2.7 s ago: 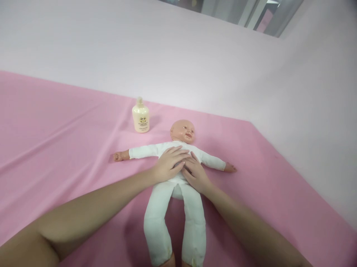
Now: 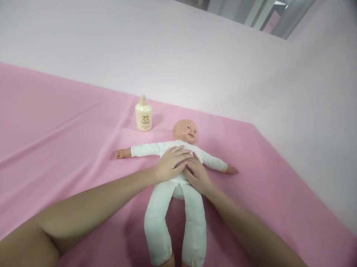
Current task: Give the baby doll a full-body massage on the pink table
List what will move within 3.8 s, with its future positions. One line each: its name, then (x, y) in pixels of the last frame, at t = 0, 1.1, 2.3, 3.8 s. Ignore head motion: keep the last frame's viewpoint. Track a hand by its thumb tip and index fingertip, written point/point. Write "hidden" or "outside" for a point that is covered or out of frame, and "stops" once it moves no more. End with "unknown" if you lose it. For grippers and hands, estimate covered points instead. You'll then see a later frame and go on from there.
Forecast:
left hand: (186, 162)/(194, 156) (186, 162)/(194, 157) (182, 156)/(188, 148) (159, 162)/(162, 151)
right hand: (183, 166)/(176, 165) (183, 166)/(176, 164) (182, 167)/(175, 157) (199, 167)/(199, 157)

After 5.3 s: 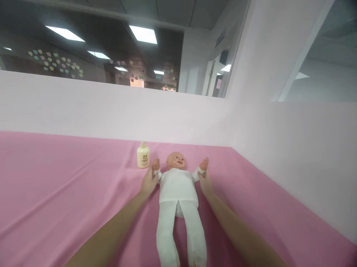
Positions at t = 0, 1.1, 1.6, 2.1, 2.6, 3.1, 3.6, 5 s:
right hand: (199, 173)/(201, 164) (197, 179)/(195, 170) (195, 176)/(195, 173) (193, 182)/(189, 174) stops

